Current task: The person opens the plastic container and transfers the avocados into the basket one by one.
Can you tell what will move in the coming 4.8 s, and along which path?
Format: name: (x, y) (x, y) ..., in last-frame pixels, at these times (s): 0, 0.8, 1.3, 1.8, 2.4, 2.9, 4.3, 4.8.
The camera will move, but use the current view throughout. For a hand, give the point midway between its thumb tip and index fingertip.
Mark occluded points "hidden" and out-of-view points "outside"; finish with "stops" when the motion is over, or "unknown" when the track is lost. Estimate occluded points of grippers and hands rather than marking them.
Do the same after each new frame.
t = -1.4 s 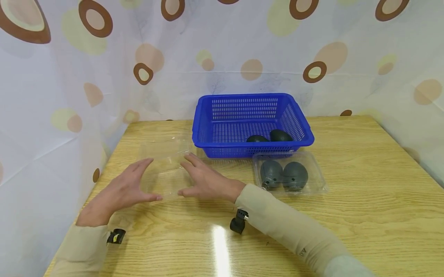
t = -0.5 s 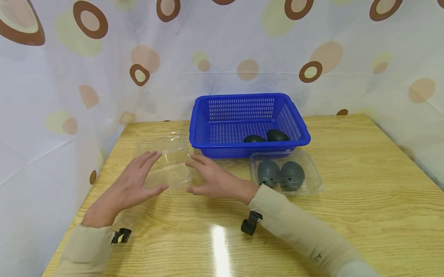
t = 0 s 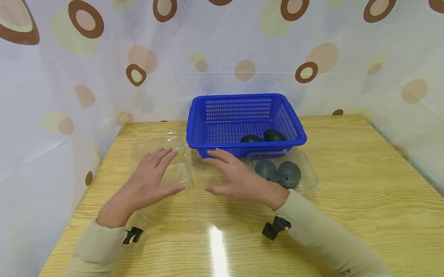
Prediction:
left hand: (187, 168) (225, 174) (250, 177) (269, 183) (283, 186) (292, 184) (302, 180) (303, 179)
right hand: (211, 173) (260, 169) (289, 166) (292, 165) (294, 164) (310, 162) (318, 176) (319, 178)

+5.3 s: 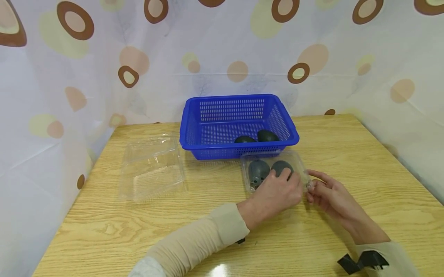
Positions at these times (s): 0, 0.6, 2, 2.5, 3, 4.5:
dark green avocado: (259, 173) (259, 173) (259, 173) (259, 173) (259, 173) (265, 183)
left hand: (297, 179) (297, 164) (283, 172) (269, 172) (269, 175) (271, 183)
right hand: (308, 176) (308, 179) (307, 168) (302, 167) (302, 170) (292, 182)

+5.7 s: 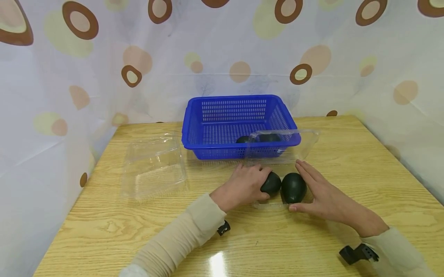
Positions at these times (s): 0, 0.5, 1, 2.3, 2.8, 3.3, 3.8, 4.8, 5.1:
dark green avocado: (271, 183) (269, 177) (264, 172) (216, 136) (211, 129) (210, 132) (213, 135) (214, 140) (209, 141)
left hand: (274, 183) (274, 174) (268, 169) (222, 134) (218, 128) (217, 132) (219, 137) (221, 134) (223, 128)

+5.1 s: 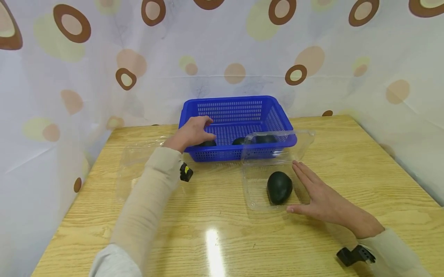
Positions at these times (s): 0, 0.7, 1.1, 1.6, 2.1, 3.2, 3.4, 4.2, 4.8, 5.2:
dark green avocado: (280, 188) (280, 188) (280, 188) (280, 188) (280, 188) (279, 185) (279, 185) (278, 185) (277, 179) (276, 176)
left hand: (220, 130) (231, 128) (241, 140) (256, 160) (275, 172) (286, 182) (284, 182) (285, 182) (283, 177) (284, 174)

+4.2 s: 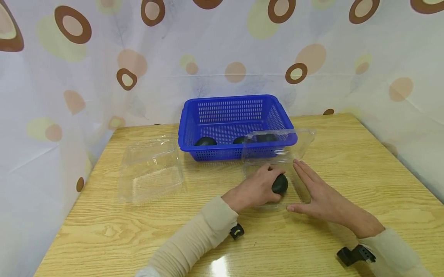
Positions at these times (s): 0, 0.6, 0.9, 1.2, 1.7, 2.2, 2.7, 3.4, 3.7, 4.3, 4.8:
dark green avocado: (278, 184) (277, 178) (277, 175) (275, 174) (264, 168) (238, 156) (221, 143) (220, 131) (222, 129) (225, 131) (226, 134)
left hand: (286, 181) (283, 175) (284, 173) (282, 172) (274, 167) (249, 155) (232, 142) (230, 128) (230, 127) (232, 131) (231, 137)

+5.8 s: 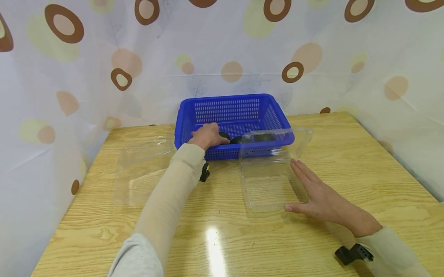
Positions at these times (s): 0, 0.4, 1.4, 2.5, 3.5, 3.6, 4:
clear plastic clamshell container: (273, 169) (273, 169) (274, 169) (273, 169) (286, 169) (289, 169) (299, 169)
left hand: (229, 139) (229, 125) (230, 128) (257, 183) (270, 185) (272, 184) (280, 182)

